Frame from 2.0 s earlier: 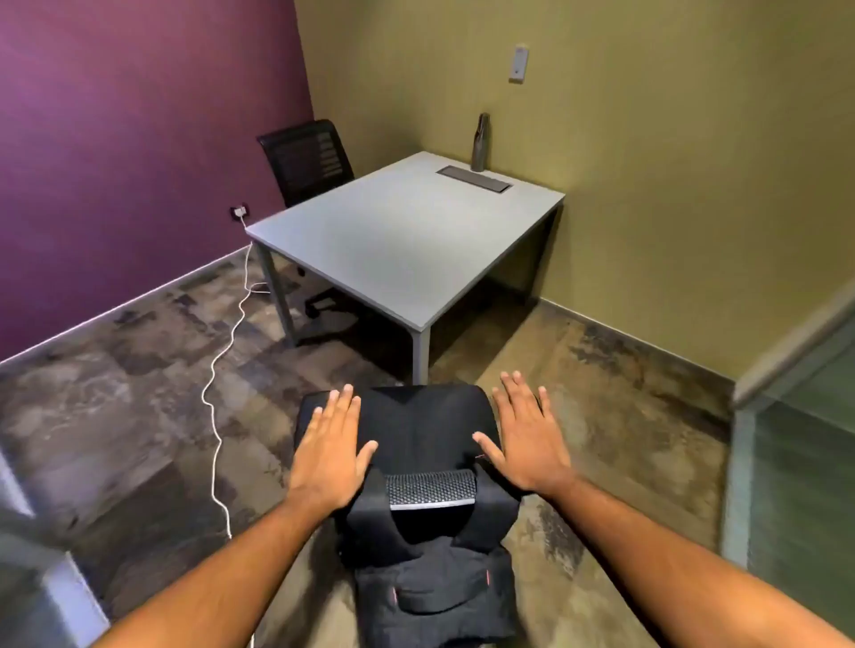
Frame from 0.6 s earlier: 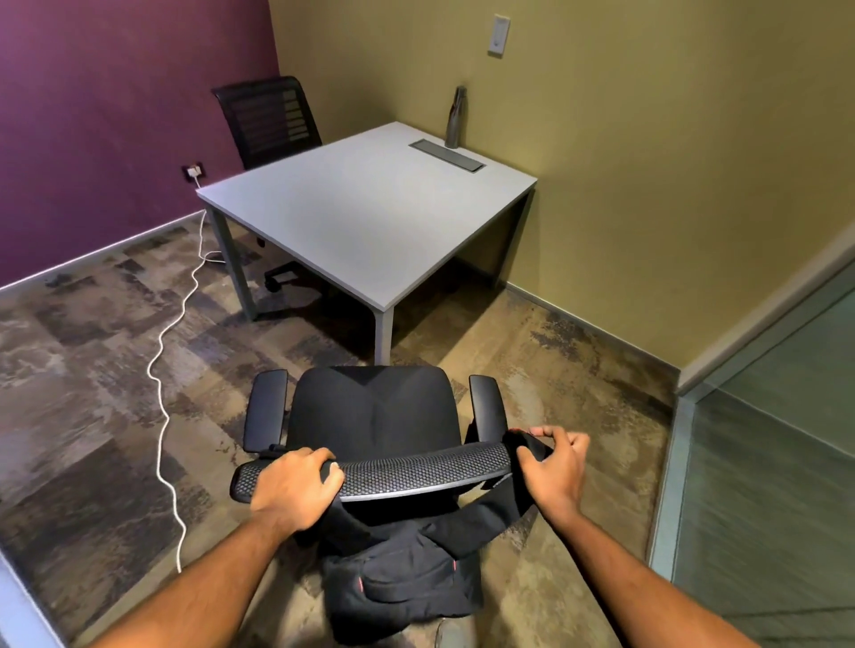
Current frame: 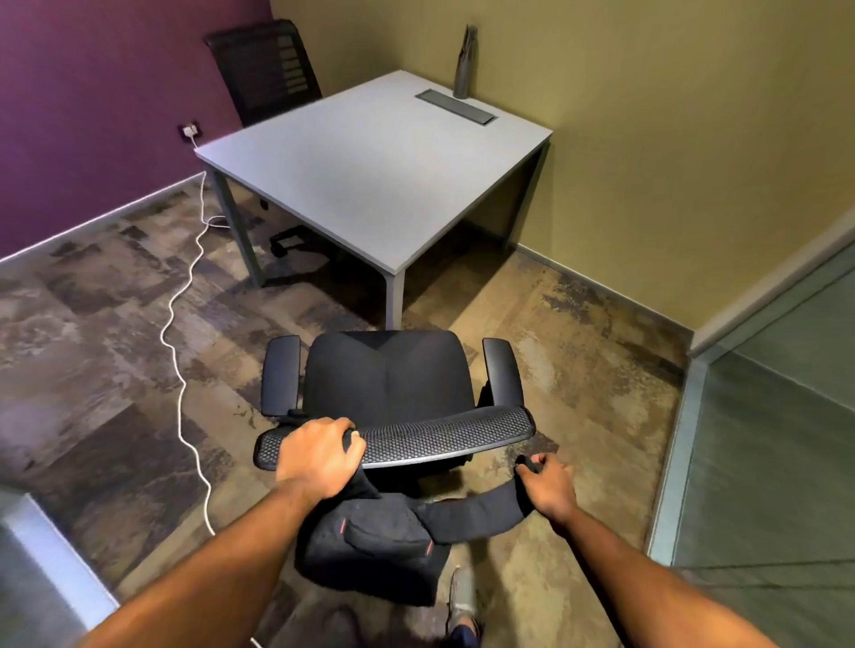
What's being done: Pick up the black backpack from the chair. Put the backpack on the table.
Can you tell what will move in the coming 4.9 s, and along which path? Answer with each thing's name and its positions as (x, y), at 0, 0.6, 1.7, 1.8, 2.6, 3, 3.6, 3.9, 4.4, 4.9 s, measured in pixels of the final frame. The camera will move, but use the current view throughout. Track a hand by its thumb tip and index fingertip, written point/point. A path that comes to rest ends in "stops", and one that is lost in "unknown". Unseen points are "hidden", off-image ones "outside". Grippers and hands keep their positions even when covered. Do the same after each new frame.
black Lenovo backpack: (377, 545) (369, 535) (373, 611) (390, 613) outside (703, 556) (704, 352) (693, 290) (691, 191) (644, 118)
left hand: (356, 431)/(352, 429) (357, 428)/(351, 427) (338, 558)/(324, 509) (374, 592)/(360, 509) (614, 565)/(606, 539) (673, 475)/(667, 437) (672, 308)/(671, 287) (664, 249)/(655, 238) (648, 164)/(638, 166) (606, 95)/(598, 97)
right hand: (520, 467)/(535, 467) (373, 529)/(389, 540) (356, 575)/(394, 574) (378, 599)/(412, 583) (689, 600)/(686, 561) (760, 513)/(751, 470) (737, 328)/(732, 306) (715, 266)/(706, 253) (682, 171)/(669, 160) (651, 91)/(633, 93)

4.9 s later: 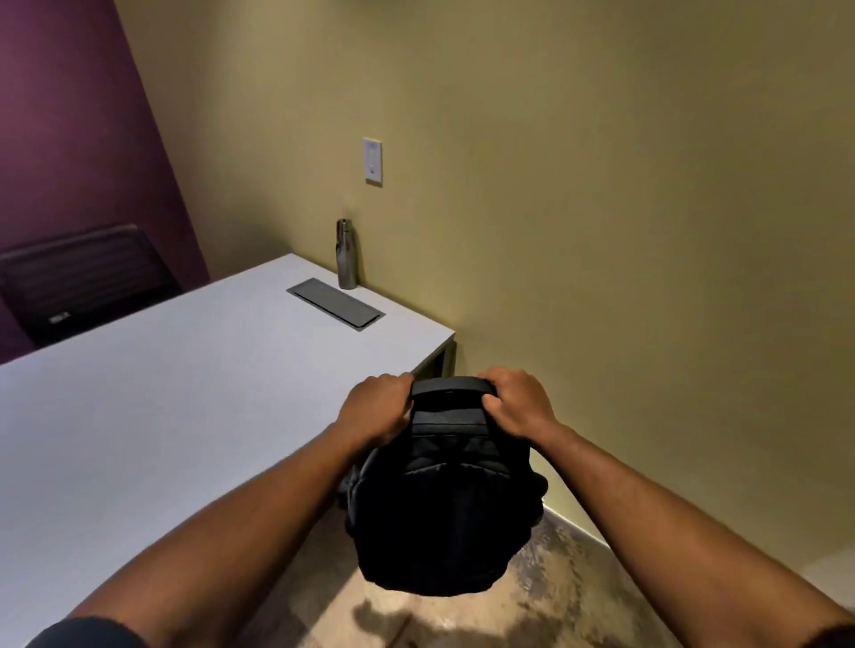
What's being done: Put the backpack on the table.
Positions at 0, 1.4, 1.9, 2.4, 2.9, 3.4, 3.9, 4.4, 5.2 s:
black Lenovo backpack: (446, 494) (387, 268) (395, 270) (398, 266) (405, 276) stops
left hand: (409, 396)/(404, 392) (377, 190)/(378, 194) (394, 195)/(397, 195) (374, 200)/(372, 197) (348, 272)/(369, 303) (361, 262)/(377, 299) (357, 245)/(372, 274) (377, 245)/(360, 251) (401, 315)/(381, 296)
right hand: (486, 396)/(466, 383) (416, 201)/(414, 207) (414, 199)/(417, 192) (405, 204)/(401, 194) (376, 235)/(366, 209) (396, 232)/(383, 210) (390, 230)/(382, 209) (395, 246)/(398, 214) (414, 324)/(420, 289)

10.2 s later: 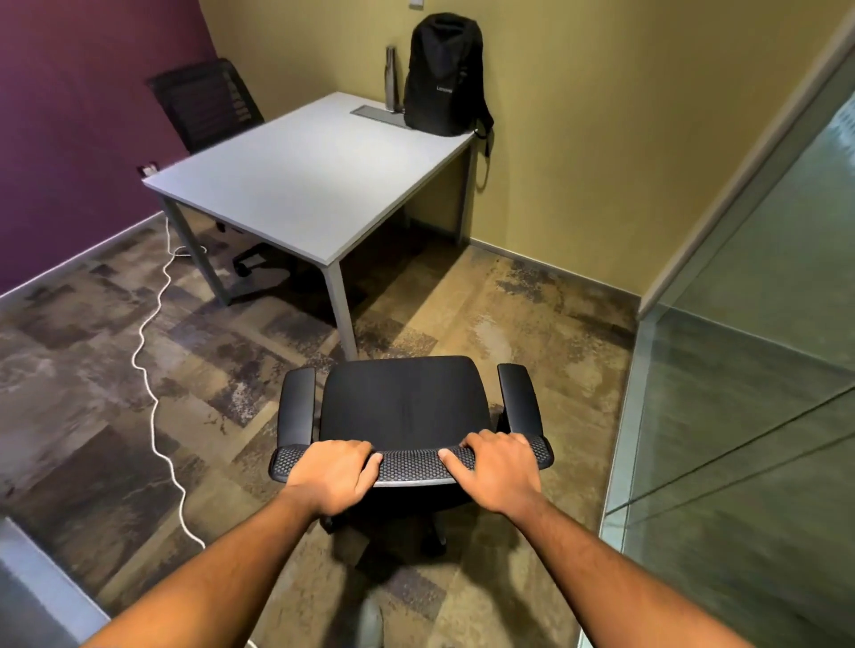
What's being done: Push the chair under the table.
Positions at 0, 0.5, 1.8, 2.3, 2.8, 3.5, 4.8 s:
black mesh office chair: (407, 436) (431, 413) (459, 303) (449, 278) (440, 255) (429, 238) (416, 235)
left hand: (381, 453)/(366, 463) (397, 403)/(394, 400) (486, 242)/(465, 253) (481, 201)/(461, 218) (485, 166)/(461, 184) (460, 141)/(442, 163) (435, 137)/(416, 151)
right hand: (442, 448)/(466, 447) (454, 402)/(476, 408) (524, 230)/(528, 239) (508, 188)/(514, 199) (498, 154)/(496, 164) (467, 129)/(464, 140) (447, 128)/(441, 133)

